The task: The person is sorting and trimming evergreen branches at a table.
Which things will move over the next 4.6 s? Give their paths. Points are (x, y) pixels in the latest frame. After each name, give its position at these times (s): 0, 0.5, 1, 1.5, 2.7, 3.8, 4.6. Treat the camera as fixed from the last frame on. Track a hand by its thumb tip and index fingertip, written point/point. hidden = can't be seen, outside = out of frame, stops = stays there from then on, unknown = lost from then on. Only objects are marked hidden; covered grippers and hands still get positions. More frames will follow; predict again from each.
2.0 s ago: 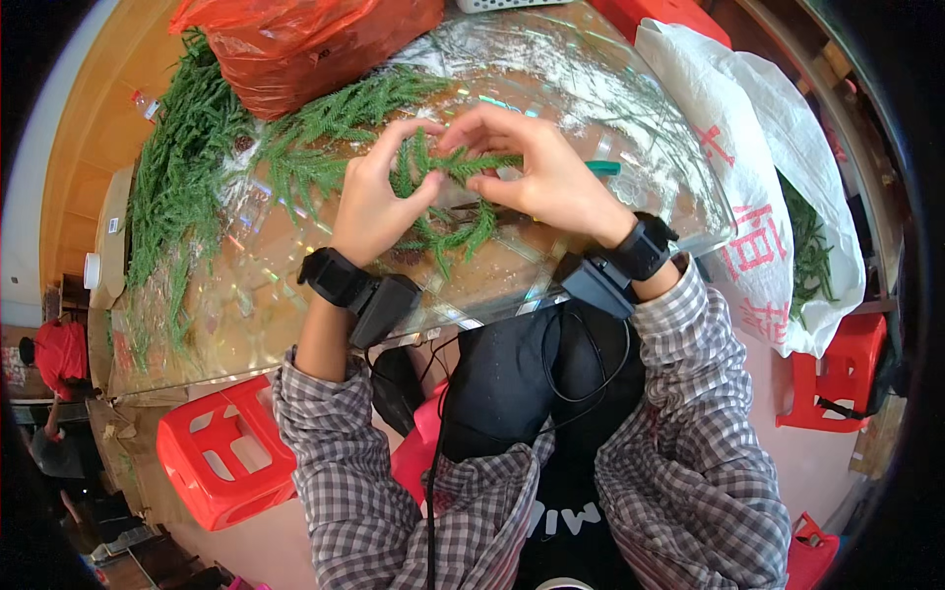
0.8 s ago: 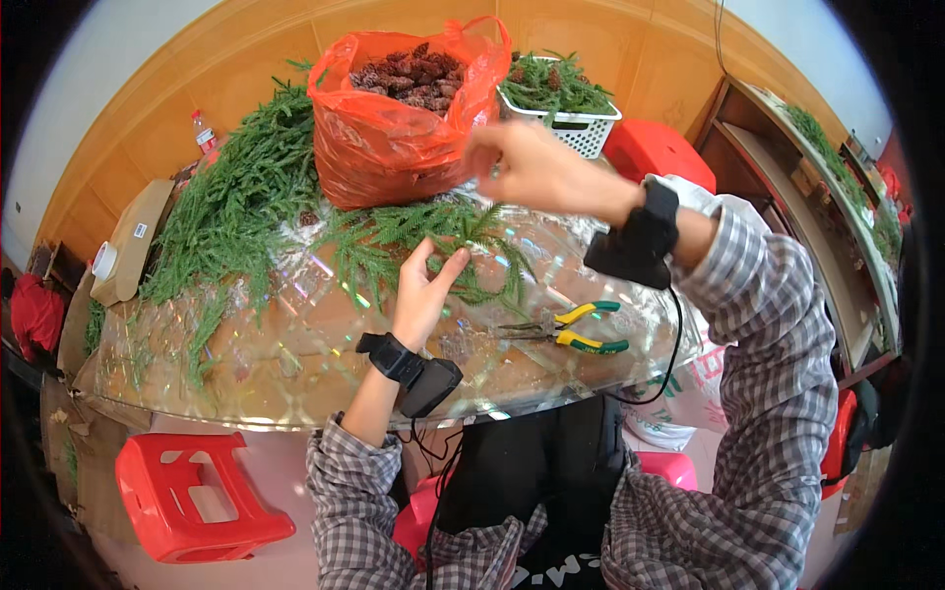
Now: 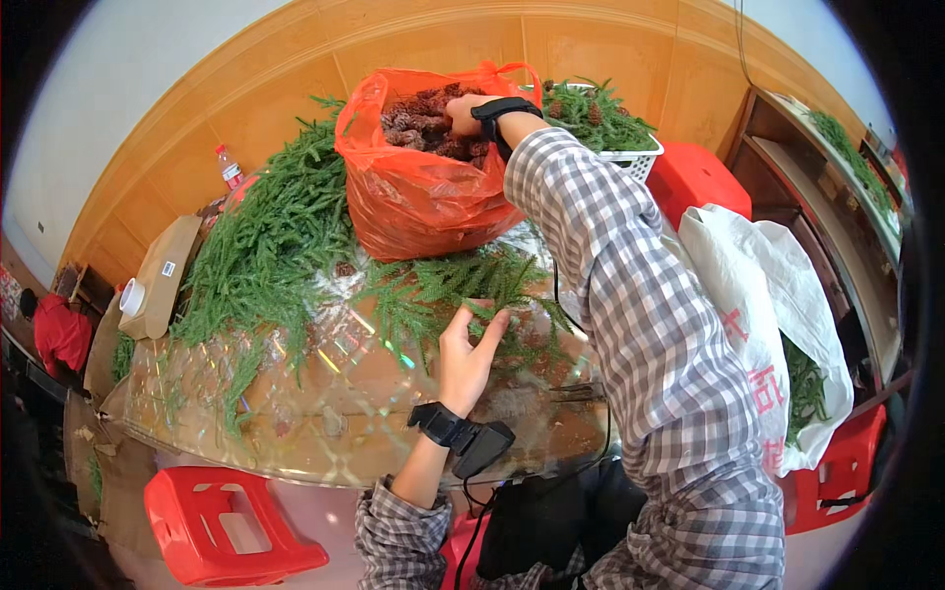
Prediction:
small evergreen wreath: (517, 314) (509, 332) (544, 368) (526, 352) (557, 343) (560, 353) (563, 340)
wired pine cone: hidden hidden (569, 385) (566, 378) (583, 358) (612, 352) (611, 348)
left hand: (502, 312)/(497, 301) (496, 324)/(489, 317) (535, 359)/(526, 348) (523, 337)/(513, 327) (555, 348)/(548, 331) (546, 340)/(549, 334) (561, 344)/(546, 318)
right hand: (455, 133)/(452, 124) (448, 129)/(440, 119) (578, 412)/(567, 367) (574, 376)/(563, 358) (592, 360)/(588, 341) (619, 354)/(615, 336) (620, 348)/(619, 329)

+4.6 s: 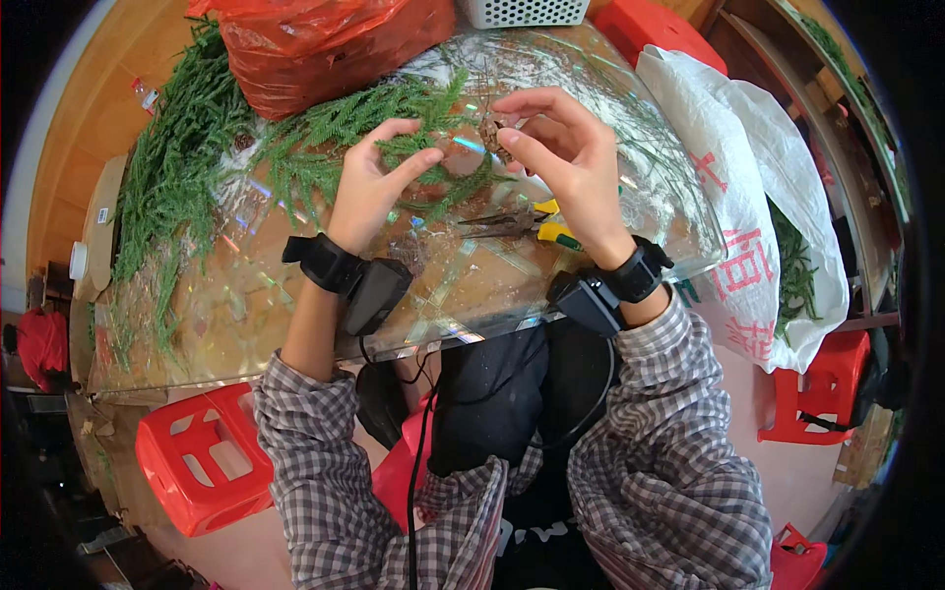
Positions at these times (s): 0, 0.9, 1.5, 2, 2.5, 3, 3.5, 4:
small evergreen wreath: (440, 147) (483, 138) (482, 149) (471, 145) (468, 144) (460, 140) (469, 146) (465, 134)
wired pine cone: (498, 139) (522, 133) (512, 138) (504, 148) (502, 146) (492, 146) (505, 137) (532, 96)
left hand: (431, 150)/(416, 122) (461, 122)/(466, 108) (453, 134)/(464, 98) (435, 151)/(464, 94) (454, 129)/(431, 92) (447, 127)/(431, 84) (430, 109)/(441, 98) (425, 113)/(445, 123)
right hand: (512, 137)/(508, 109) (529, 148)/(516, 119) (517, 153)/(504, 129) (509, 170)/(492, 135) (505, 166)/(493, 136) (497, 165)/(481, 135) (513, 150)/(495, 125) (529, 117)/(520, 86)

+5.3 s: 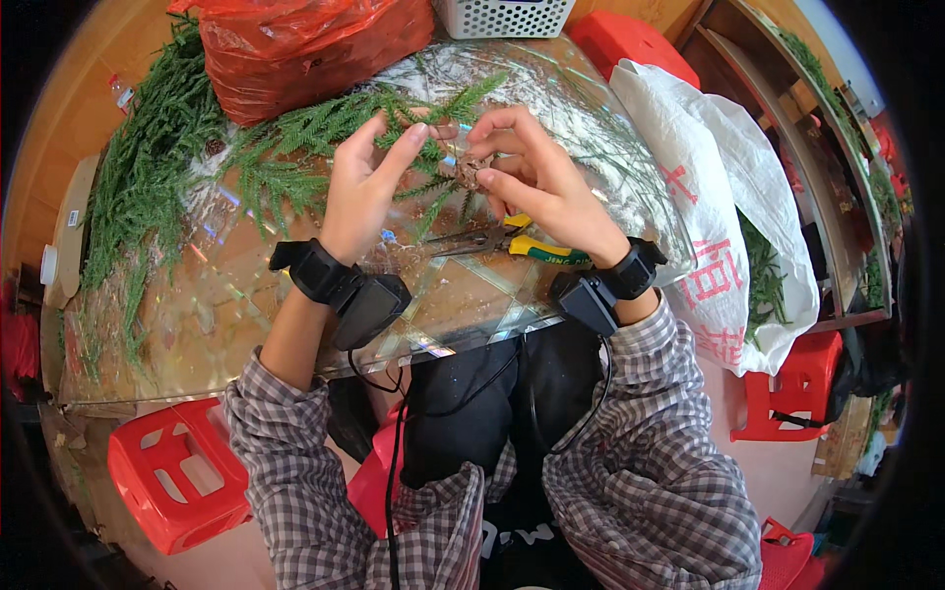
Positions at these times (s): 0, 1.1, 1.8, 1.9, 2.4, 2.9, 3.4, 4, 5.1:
small evergreen wreath: (440, 152) (439, 155) (442, 182) (442, 183) (438, 185) (446, 195) (458, 275) (462, 287) (469, 170)
wired pine cone: (474, 171) (470, 161) (472, 175) (471, 177) (463, 176) (456, 188) (468, 284) (467, 296) hidden
left hand: (423, 130)/(429, 124) (420, 146)/(430, 123) (424, 157)/(435, 146) (422, 158)/(433, 147) (439, 177)/(432, 162) (447, 185)/(438, 168) (456, 277)/(455, 239) (453, 293)/(455, 239) (466, 199)/(458, 162)
right hand: (487, 178)/(479, 140) (487, 183)/(478, 148) (489, 195)/(475, 156) (485, 197)/(472, 158) (470, 199)/(465, 161) (517, 166)/(513, 124) (497, 229)/(484, 204) (492, 262)/(487, 252) (502, 153)/(515, 143)

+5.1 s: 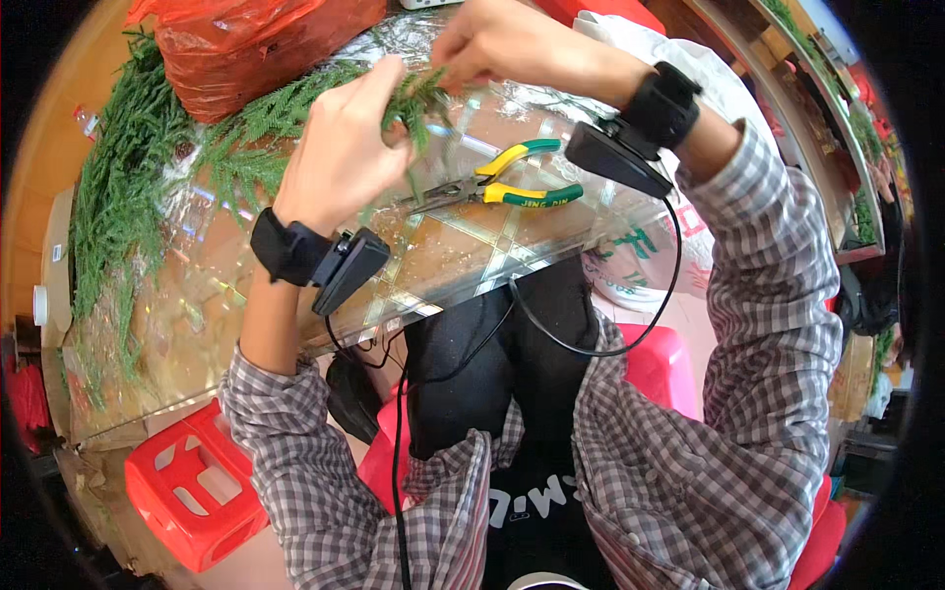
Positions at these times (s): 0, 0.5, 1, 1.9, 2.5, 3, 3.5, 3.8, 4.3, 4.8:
small evergreen wreath: (415, 103) (397, 102) (375, 107) (374, 150) (341, 277) (336, 324) (369, 268) (418, 145) (428, 186) (408, 302)
wired pine cone: hidden hidden hidden (380, 151) (331, 267) (329, 310) (365, 253) (391, 226) (427, 193) (394, 293)
yellow and green pliers: (487, 184) (487, 184) (475, 193) (517, 107) (488, 159) (477, 211) (507, 173) (529, 141) (552, 146) (524, 199)
left hand: (418, 133)/(402, 97) (402, 110)/(387, 79) (374, 113)/(356, 92) (364, 148)/(356, 112) (297, 244)/(377, 191) (300, 278)/(393, 249) (338, 248)/(367, 198) (403, 153)/(407, 123) (413, 182)/(412, 124) (357, 289)/(422, 231)
right hand: (446, 80)/(460, 71) (423, 51)/(436, 77) (511, 200)/(512, 164) (569, 127)/(541, 80) (538, 169)/(488, 119) (510, 192)/(468, 163) (539, 185)/(510, 146) (563, 173)/(544, 134) (592, 175)/(574, 127) (563, 198)/(530, 157)

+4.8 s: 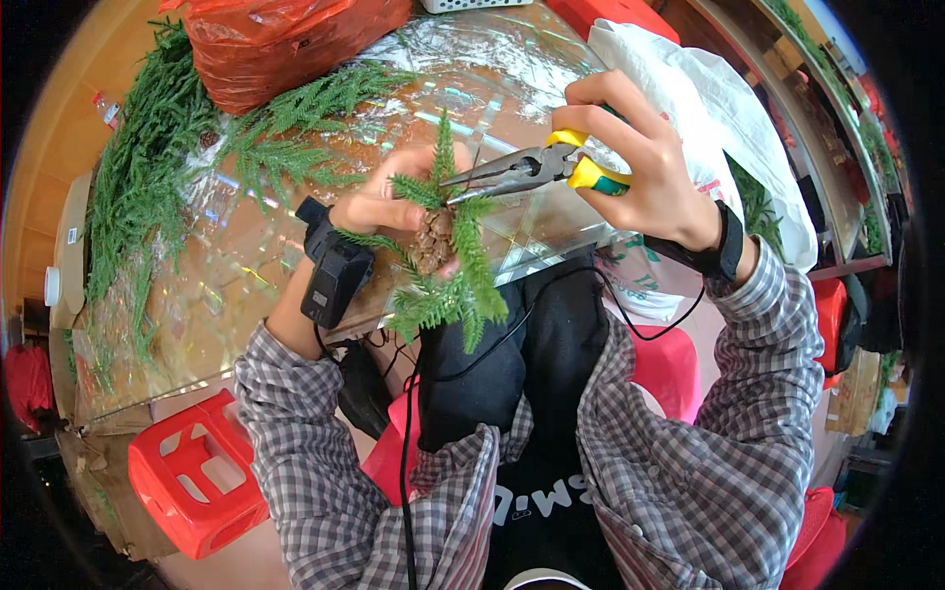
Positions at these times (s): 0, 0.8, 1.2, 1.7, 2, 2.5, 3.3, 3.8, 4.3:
small evergreen wreath: (446, 251) (450, 91) (423, 86) (440, 158) (436, 185) (441, 133) (455, 145) (453, 173) (439, 188)
wired pine cone: (433, 242) hidden hidden (427, 147) (426, 172) (437, 121) (439, 147) (441, 165) (425, 180)
yellow and green pliers: (554, 164) (528, 112) (531, 101) (545, 118) (536, 136) (539, 119) (556, 121) (557, 129) (537, 139)
left hand: (399, 233)/(461, 188) (420, 106)/(437, 76) (431, 95)/(429, 64) (417, 104)/(439, 103) (418, 135)/(439, 123) (430, 100)/(430, 89) (444, 117)/(444, 105) (427, 109)/(453, 122) (419, 129)/(446, 125)
right hand: (586, 168)/(560, 125) (543, 140)/(539, 118) (548, 134)/(548, 109) (575, 137)/(561, 94) (572, 150)/(556, 109) (561, 152)/(555, 119) (588, 144)/(571, 101) (589, 147)/(566, 98) (573, 165)/(550, 109)

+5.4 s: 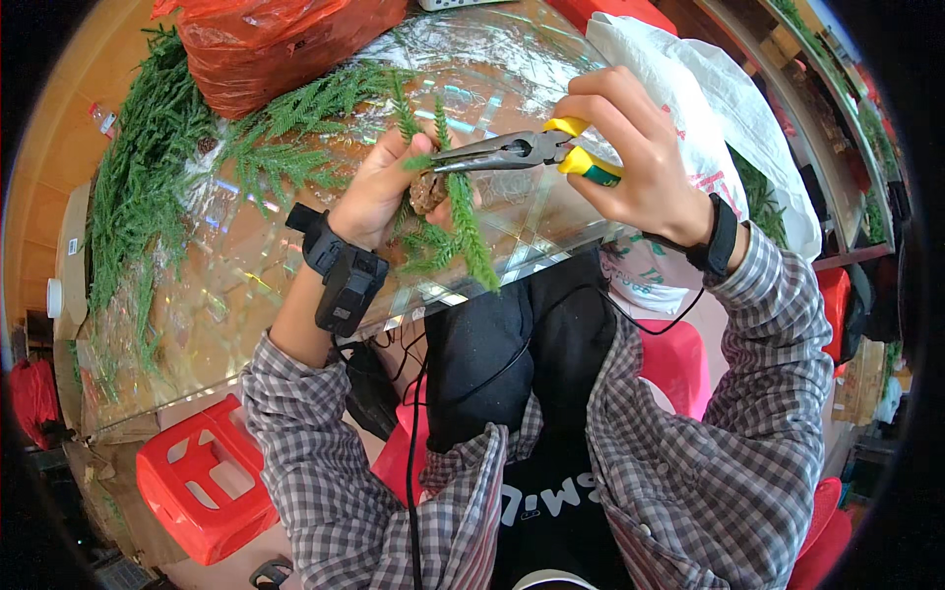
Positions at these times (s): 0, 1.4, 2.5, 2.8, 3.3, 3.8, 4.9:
small evergreen wreath: (446, 206) (443, 150) (391, 117) (361, 100) (349, 83) (446, 137) (486, 113)
wired pine cone: (428, 193) (436, 144) (373, 113) (359, 108) (352, 86) (431, 125) hidden
yellow and green pliers: (549, 149) (532, 133) (498, 157) (513, 155) stops
left hand: (415, 144)/(448, 148) (434, 123)/(432, 105) (395, 102)/(378, 86) (349, 82)/(344, 83) (323, 58)/(347, 69) (418, 72)/(442, 96) (473, 113)/(467, 94)
right hand: (581, 159)/(568, 113) (561, 181)/(554, 153) (480, 188)/(496, 156) (335, 264)/(347, 216) (356, 198)/(362, 159) (515, 74)/(507, 43) (517, 85)/(522, 93)

